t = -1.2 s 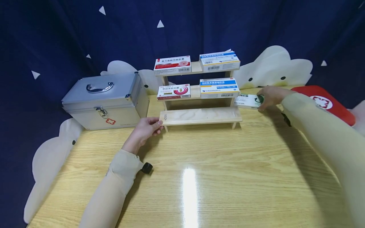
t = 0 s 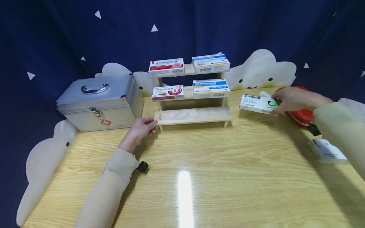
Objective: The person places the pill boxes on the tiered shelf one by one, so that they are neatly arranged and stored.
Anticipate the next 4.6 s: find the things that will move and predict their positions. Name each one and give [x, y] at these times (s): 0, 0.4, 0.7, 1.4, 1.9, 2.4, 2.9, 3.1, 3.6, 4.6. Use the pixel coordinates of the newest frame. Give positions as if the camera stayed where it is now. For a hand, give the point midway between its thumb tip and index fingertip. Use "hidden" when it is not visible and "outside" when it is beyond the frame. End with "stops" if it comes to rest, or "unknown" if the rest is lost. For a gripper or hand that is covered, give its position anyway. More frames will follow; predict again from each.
white and green pill box: [259, 104] [258, 109] [253, 115] [229, 127] [210, 125] [192, 122] [178, 119] [177, 119] [174, 117] [173, 116]
right hand: [271, 107] [272, 112] [266, 118] [242, 129] [224, 126] [205, 121] [191, 120] [189, 119] [187, 116] [185, 115]

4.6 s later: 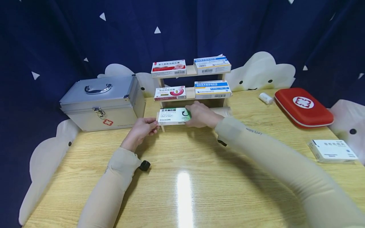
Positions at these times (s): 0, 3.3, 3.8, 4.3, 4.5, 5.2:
plain white pill box with dark text: [333, 151] hidden [297, 137] [265, 125] [255, 121] [225, 113]

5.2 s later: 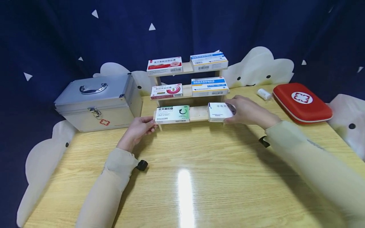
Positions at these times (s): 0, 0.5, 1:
plain white pill box with dark text: [221, 111] [216, 111] [214, 109]

